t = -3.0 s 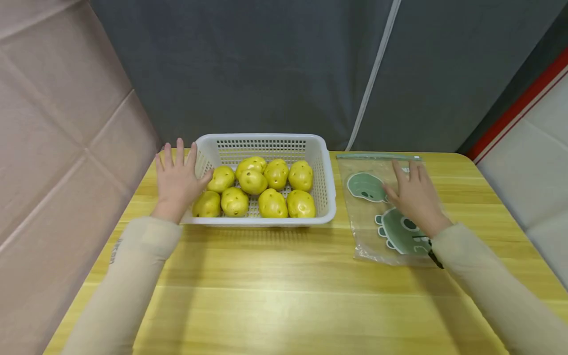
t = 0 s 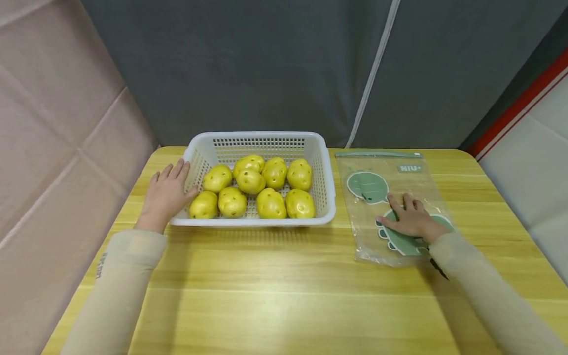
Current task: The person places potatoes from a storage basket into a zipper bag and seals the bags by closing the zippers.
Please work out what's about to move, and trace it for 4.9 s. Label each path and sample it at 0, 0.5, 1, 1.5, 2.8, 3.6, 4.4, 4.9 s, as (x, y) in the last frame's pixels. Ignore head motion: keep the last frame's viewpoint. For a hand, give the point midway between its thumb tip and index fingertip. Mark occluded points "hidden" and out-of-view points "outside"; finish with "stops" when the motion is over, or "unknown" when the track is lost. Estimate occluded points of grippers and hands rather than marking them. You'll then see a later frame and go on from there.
clear zipper bag with green dinosaur print: (396, 204) (397, 204) (398, 205) (399, 206) (403, 208) (404, 210) stops
right hand: (385, 207) (385, 208) (387, 210) (388, 211) (388, 206) (388, 211) (394, 213) (390, 209)

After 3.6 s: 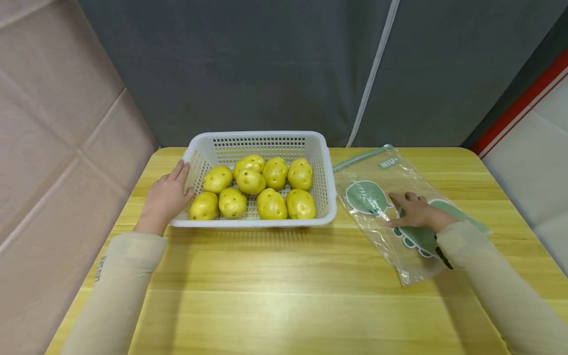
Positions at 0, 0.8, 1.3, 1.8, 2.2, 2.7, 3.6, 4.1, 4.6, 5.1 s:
right hand: (390, 210) (397, 212) (392, 208) (393, 210) (393, 209) (394, 211) (388, 198) (383, 202) stops

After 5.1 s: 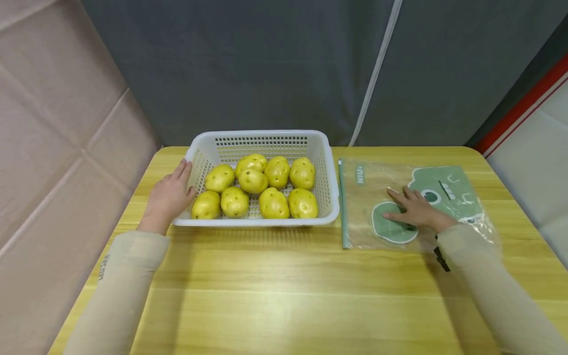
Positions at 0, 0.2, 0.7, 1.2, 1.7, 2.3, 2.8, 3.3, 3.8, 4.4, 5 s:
clear zipper bag with green dinosaur print: (414, 205) (415, 204) (415, 205) (415, 206) (415, 206) (416, 207) (417, 201) (418, 189) (422, 183) (419, 177) (420, 175)
right hand: (388, 202) (389, 203) (387, 204) (363, 196) (344, 208) (345, 212) (359, 199) (373, 196) (379, 180) (385, 179) (396, 173)

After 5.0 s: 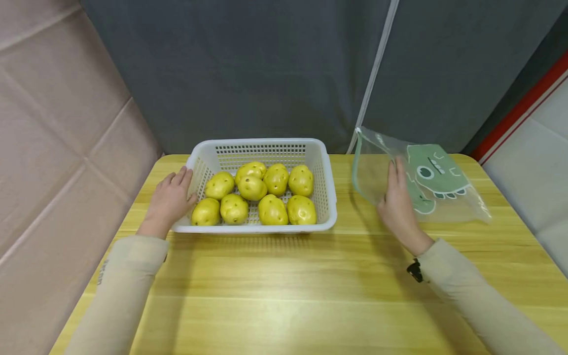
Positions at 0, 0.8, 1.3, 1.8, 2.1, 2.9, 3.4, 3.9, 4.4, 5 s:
clear zipper bag with green dinosaur print: (417, 179) (413, 175) (411, 175) (410, 174) (410, 175) (410, 174) (406, 173) stops
yellow potato: (252, 188) (252, 188) (252, 188) (254, 187) (254, 188) (255, 185) (268, 174) (283, 167) (304, 165) (335, 169)
left hand: (189, 181) (233, 167) (262, 185) (258, 191) (257, 190) (258, 187) (267, 176) (282, 171) (304, 168) (335, 173)
right hand: (393, 178) (385, 173) (382, 175) (381, 176) (382, 177) (383, 175) (380, 175) (377, 175) unknown

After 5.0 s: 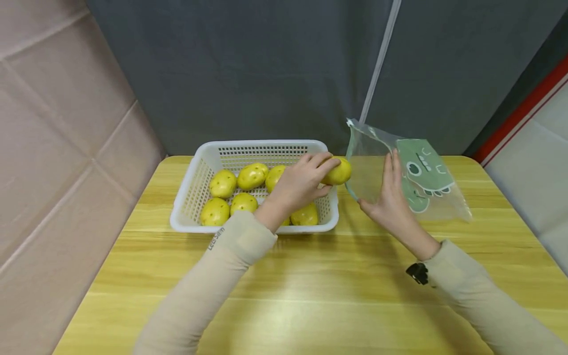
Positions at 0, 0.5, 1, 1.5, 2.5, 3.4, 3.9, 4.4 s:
clear zipper bag with green dinosaur print: (403, 176) (396, 177) (390, 178) (388, 179) (376, 180) stops
yellow potato: (335, 171) (349, 178) (353, 182) hidden hidden hidden hidden hidden
left hand: (336, 175) (347, 182) (352, 183) (354, 200) (334, 191) (323, 189) (322, 187) (311, 177)
right hand: (377, 177) (372, 176) (375, 173) (393, 158) (378, 167) (378, 176) stops

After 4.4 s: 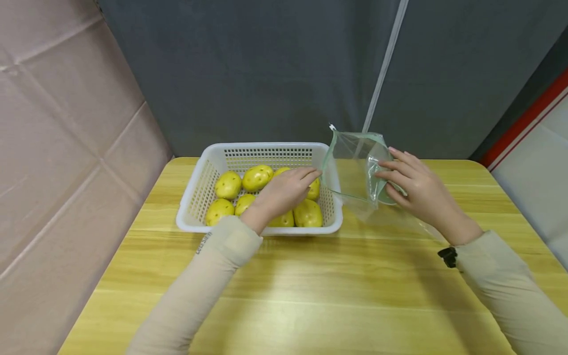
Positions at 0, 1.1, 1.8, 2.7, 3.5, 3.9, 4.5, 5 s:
yellow potato: (280, 216) (280, 216) (280, 215) (279, 212) (281, 191) (286, 175) (303, 161) (315, 162)
left hand: (315, 179) (290, 206) (286, 216) (285, 213) (286, 191) (291, 177) (308, 159) (322, 160)

